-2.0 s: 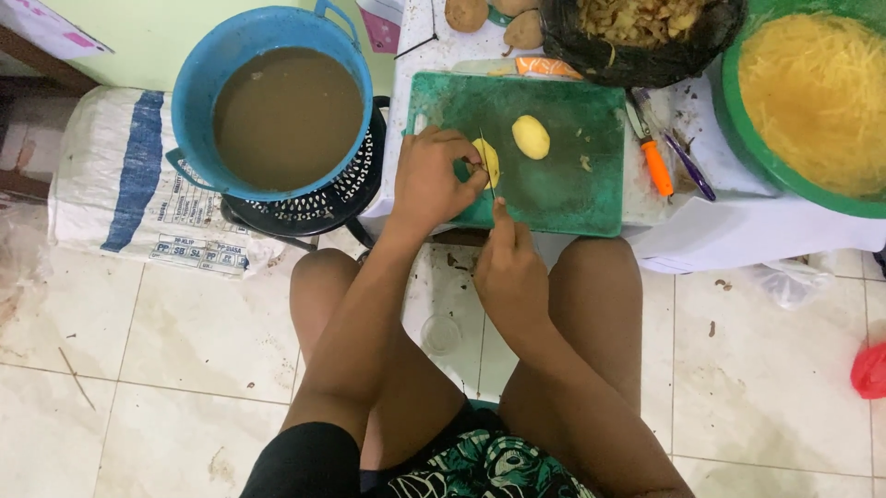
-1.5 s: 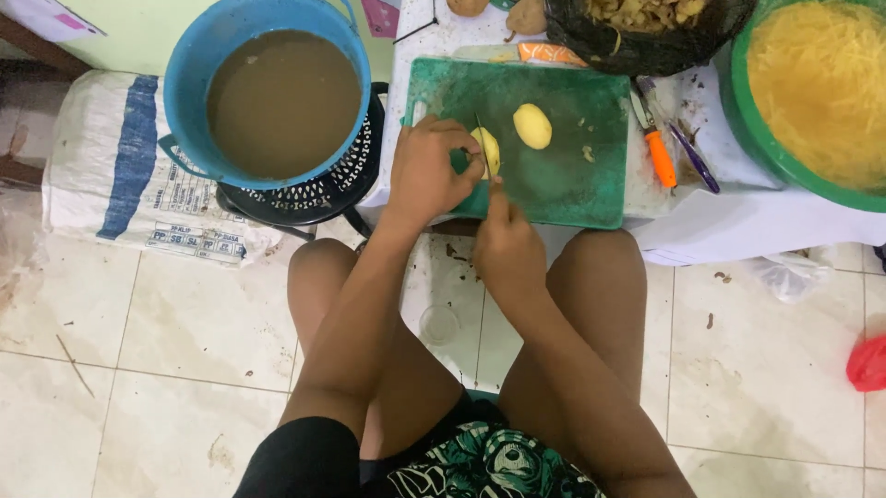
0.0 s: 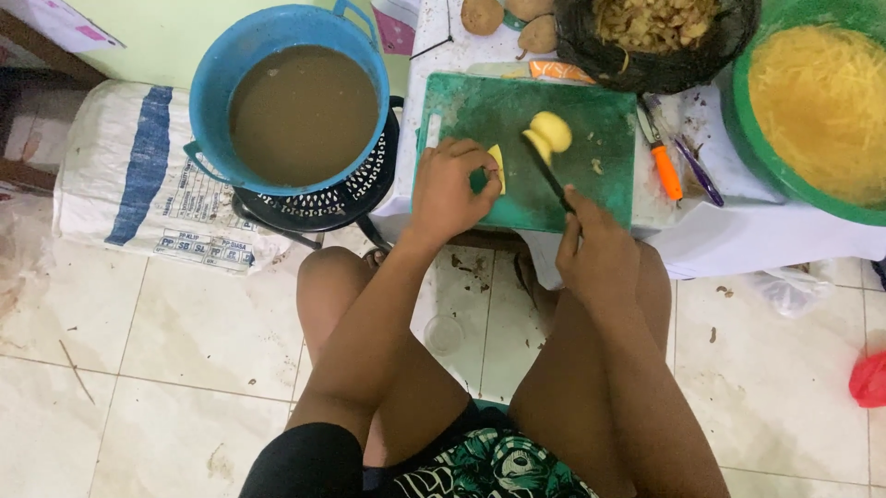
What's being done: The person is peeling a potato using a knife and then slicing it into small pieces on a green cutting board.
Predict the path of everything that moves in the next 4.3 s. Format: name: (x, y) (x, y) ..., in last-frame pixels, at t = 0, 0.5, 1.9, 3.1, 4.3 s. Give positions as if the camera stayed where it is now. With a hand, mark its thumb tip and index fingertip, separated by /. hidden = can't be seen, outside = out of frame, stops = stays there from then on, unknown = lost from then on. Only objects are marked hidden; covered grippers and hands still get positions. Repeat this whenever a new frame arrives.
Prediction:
kitchen knife with dark handle: (554, 183) (519, 189) (512, 203) (511, 207) (507, 185)
right hand: (573, 214)/(570, 188) (527, 240)/(532, 202) (516, 257)/(519, 212) (518, 261)/(521, 217) (515, 237)/(518, 195)

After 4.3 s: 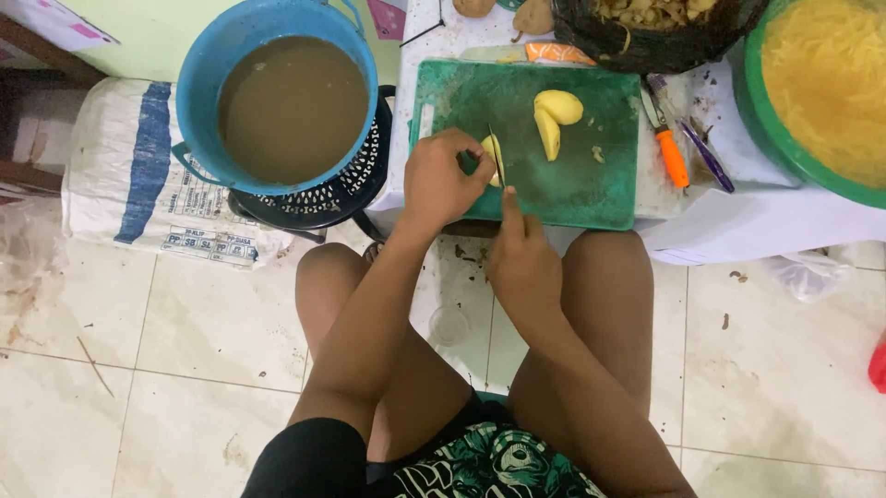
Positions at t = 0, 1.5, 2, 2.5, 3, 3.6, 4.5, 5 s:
kitchen knife with dark handle: (500, 176) (507, 176) (498, 181) (497, 174) (502, 191) (497, 174) (524, 185) (527, 198)
thin potato slice: hidden hidden hidden hidden hidden (495, 158) (515, 139) (529, 140)
left hand: (483, 154)/(480, 154) (482, 158)/(487, 154) (483, 156)/(483, 156) (483, 158)/(482, 157) (484, 156)/(483, 156) (482, 156)/(484, 157) (494, 160)/(510, 145) (519, 160)/(527, 151)
right hand: (510, 230)/(511, 186) (517, 240)/(516, 192) (508, 244)/(503, 193) (504, 233)/(501, 186) (514, 255)/(507, 203) (504, 231)/(502, 182) (541, 242)/(529, 200) (539, 249)/(524, 207)

